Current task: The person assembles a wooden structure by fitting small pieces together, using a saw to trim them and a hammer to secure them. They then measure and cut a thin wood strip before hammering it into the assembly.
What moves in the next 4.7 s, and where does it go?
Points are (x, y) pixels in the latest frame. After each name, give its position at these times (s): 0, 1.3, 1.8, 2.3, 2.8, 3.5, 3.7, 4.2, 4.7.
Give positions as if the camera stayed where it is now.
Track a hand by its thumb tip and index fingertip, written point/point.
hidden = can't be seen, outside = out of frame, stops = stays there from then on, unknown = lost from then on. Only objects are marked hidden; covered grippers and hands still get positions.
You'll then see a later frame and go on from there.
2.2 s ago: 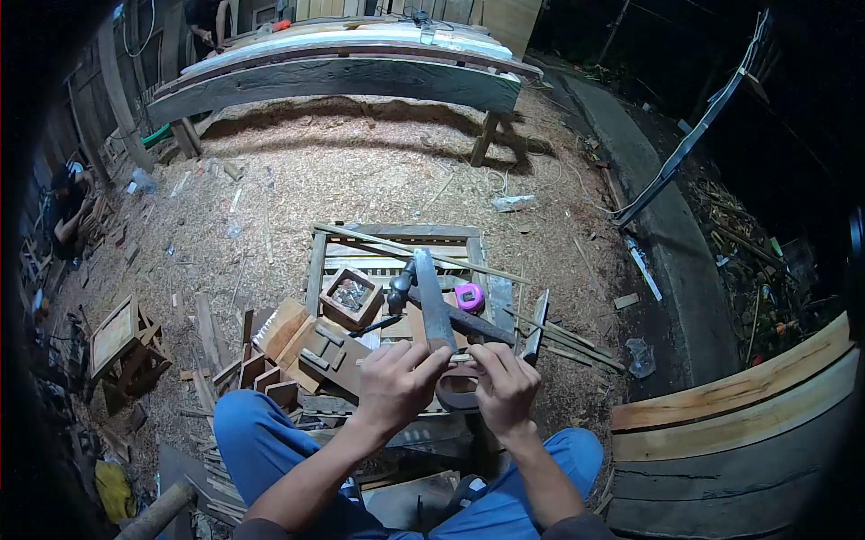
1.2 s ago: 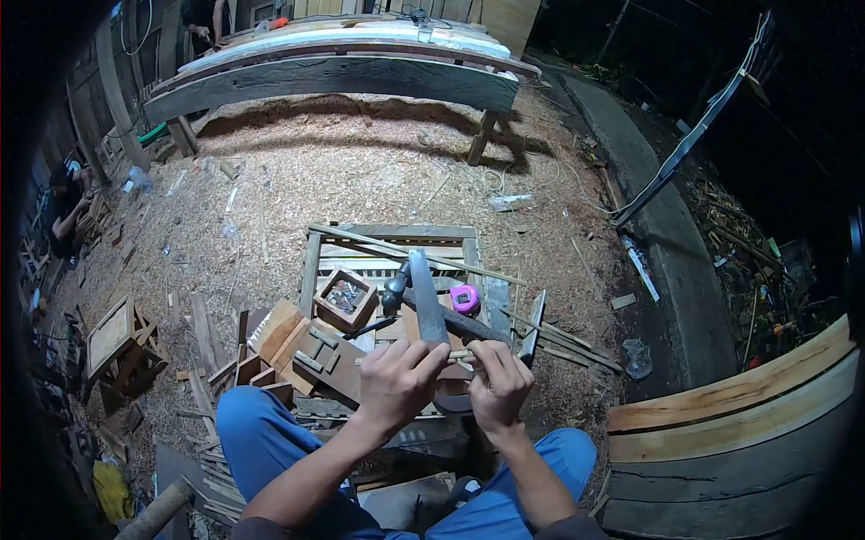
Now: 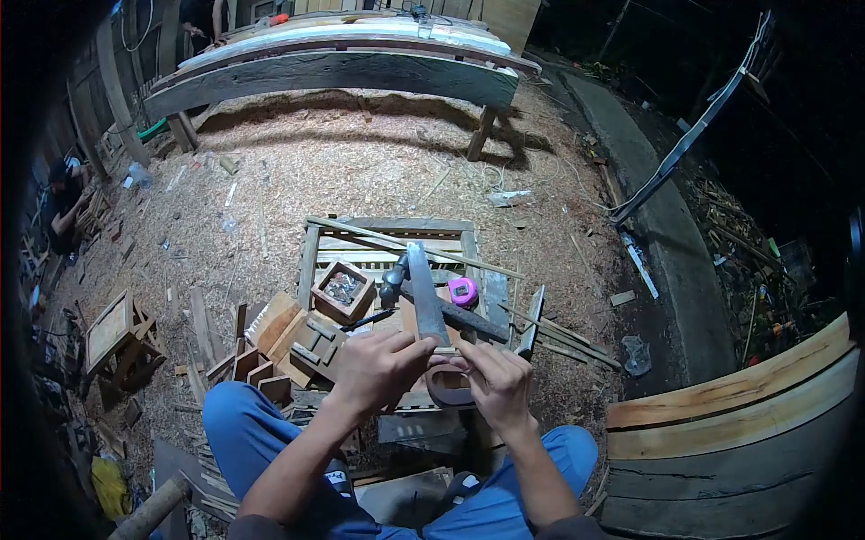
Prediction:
small thin wood strip: (445, 351) (443, 351) (445, 354) (447, 353) (460, 344) (462, 346) (461, 347) (456, 342) (446, 341)
left hand: (431, 357)/(428, 346) (413, 358)/(425, 343) (419, 356)/(426, 346) (422, 363)/(430, 345) (447, 356)/(447, 336) (447, 357)/(449, 339) (445, 358)/(451, 341) (438, 352)/(443, 334) (427, 343)/(437, 331)
right hand: (463, 361)/(462, 345) (462, 359)/(457, 340) (462, 359)/(460, 346) (467, 360)/(462, 347) (472, 350)/(476, 337) (475, 352)/(484, 339) (469, 353)/(480, 342) (460, 350)/(468, 342) (457, 348)/(466, 345)

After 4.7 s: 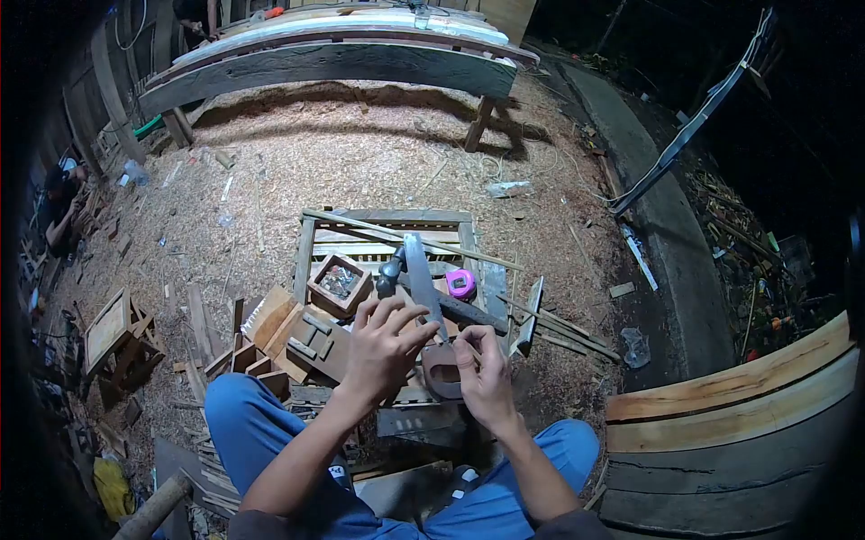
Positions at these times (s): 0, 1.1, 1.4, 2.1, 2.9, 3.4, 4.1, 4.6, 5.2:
ball-peen hammer: (442, 302) (442, 302) (442, 302) (442, 302) (425, 307) (429, 308) (469, 303) (487, 333) (508, 339)
hand saw with brown handle: (427, 302) (427, 302) (427, 302) (427, 302) (403, 305) (402, 306) (420, 319) stops
left hand: (424, 337)/(435, 325) (437, 360)/(439, 339) (431, 361)/(438, 336) (433, 355)/(437, 330) (433, 366)/(442, 344) (428, 359)/(429, 342) (430, 372)/(431, 355) (430, 411)/(450, 388) (443, 409)/(454, 397)
right hand: (454, 342)/(464, 338) (446, 347)/(451, 339) (440, 351)/(446, 336) (455, 335)/(466, 310) (444, 344)/(456, 321) (445, 344)/(453, 319) (476, 349)/(492, 326) (485, 366)/(499, 350) (498, 360)/(505, 356)

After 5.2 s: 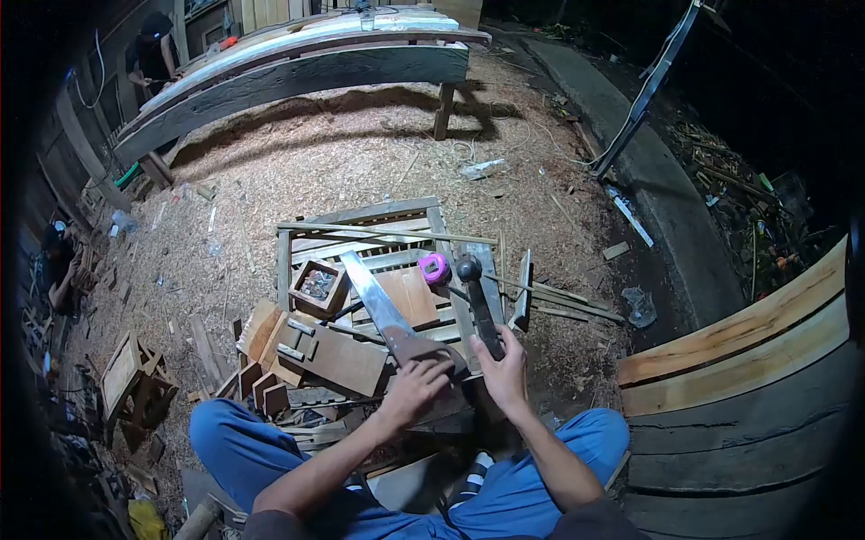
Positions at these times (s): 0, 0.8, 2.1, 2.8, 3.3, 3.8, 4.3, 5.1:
ball-peen hammer: (482, 313) (515, 337) (502, 356) (511, 352) (513, 353) (511, 354) (508, 357) (506, 360)
left hand: (434, 394)/(442, 380) (468, 353)/(464, 342) (469, 340)/(468, 332) stops
right hand: (476, 335)/(484, 331) (511, 355)/(519, 349) (505, 364)/(513, 346) (508, 365)/(518, 349) (508, 365)/(519, 349) (503, 367)/(513, 355) stops

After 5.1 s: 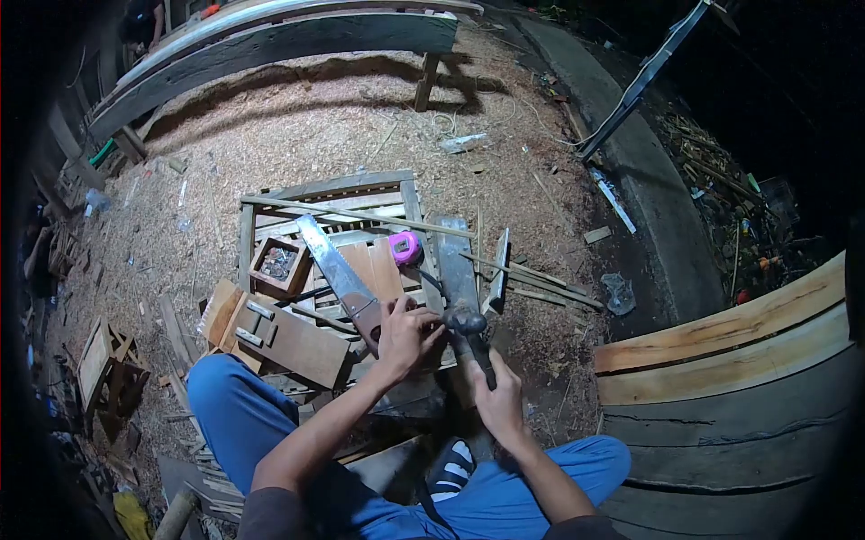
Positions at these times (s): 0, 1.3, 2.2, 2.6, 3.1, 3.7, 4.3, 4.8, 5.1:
ball-peen hammer: (478, 352) (456, 326) (379, 323) (375, 322) (384, 319) stops
small thin wood strip: (443, 324) (408, 316) (320, 336) (340, 330) (373, 345) stops
left hand: (442, 329)/(438, 318) (404, 330)/(399, 313) (323, 350)/(316, 330) (339, 336)/(340, 321) (374, 344)/(381, 336) (370, 346)/(375, 337) (362, 344)/(365, 337) (367, 348)/(370, 335) (362, 348)/(348, 322)
right hand: (474, 364)/(484, 349) (452, 343)/(464, 319) (381, 336)/(384, 307) (382, 338)/(383, 307) (380, 358)/(381, 343) (384, 350)/(386, 338) (377, 354)/(382, 340) (375, 354)/(384, 346) (378, 355)/(387, 347)

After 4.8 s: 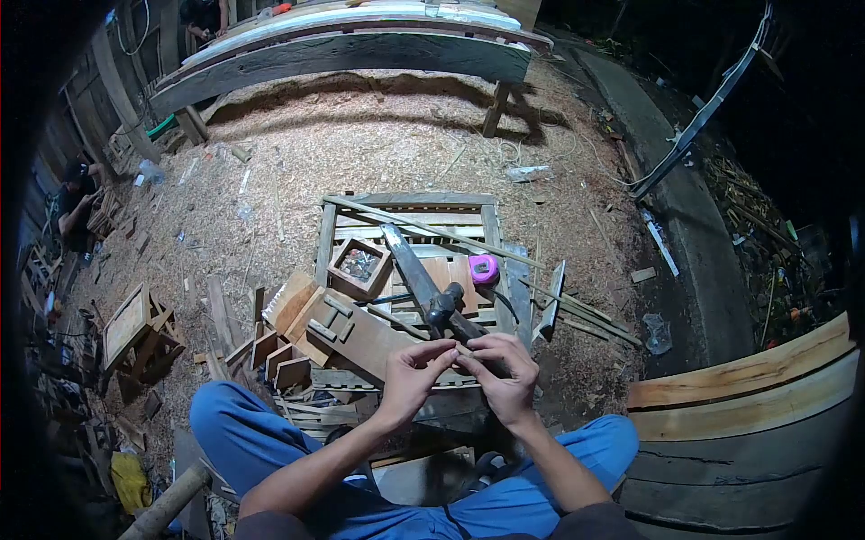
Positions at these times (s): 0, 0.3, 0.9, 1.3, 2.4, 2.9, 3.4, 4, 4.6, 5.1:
ball-peen hammer: (470, 331) (470, 331) (470, 331) (470, 331) (470, 331) (466, 331) (467, 334) (527, 332) (561, 364) (555, 371)
small thin wood strip: (462, 350) (461, 348) (467, 345) (467, 345) (464, 343) (450, 343) (445, 346) (473, 348) (497, 346) (513, 344)
left hand: (452, 353)/(454, 343) (447, 354)/(437, 328) (455, 358)/(430, 317) (456, 359)/(431, 316) (453, 356)/(457, 334) (450, 353)/(448, 339) (446, 357)/(442, 340) (473, 354)/(473, 338) (510, 351)/(513, 336) (508, 350)/(507, 339)
right hand: (463, 359)/(474, 352) (464, 361)/(474, 354) (480, 345)/(482, 337) (478, 344)/(480, 336) (466, 349)/(476, 338) (461, 344)/(468, 319) (462, 342)/(469, 318) (514, 331)/(527, 321) (553, 364)/(562, 357) (548, 369)/(555, 360)

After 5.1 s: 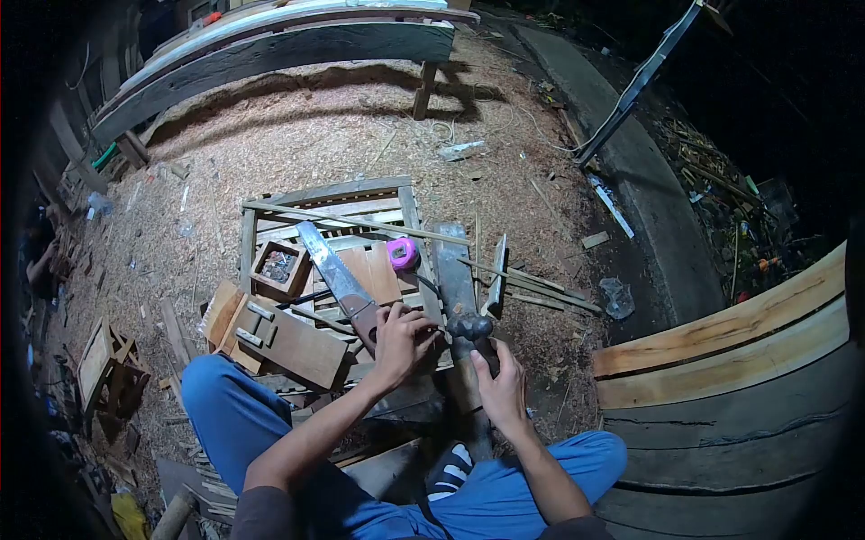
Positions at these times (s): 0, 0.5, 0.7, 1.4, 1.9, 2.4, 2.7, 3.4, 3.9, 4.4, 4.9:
right hand: (476, 352)/(486, 341) (476, 350)/(485, 335) (468, 348)/(476, 335) (476, 344)/(485, 328) (473, 346)/(483, 330) (474, 347)/(483, 326) (461, 354)/(470, 331) (472, 351)/(481, 329) (463, 351)/(472, 335) stops

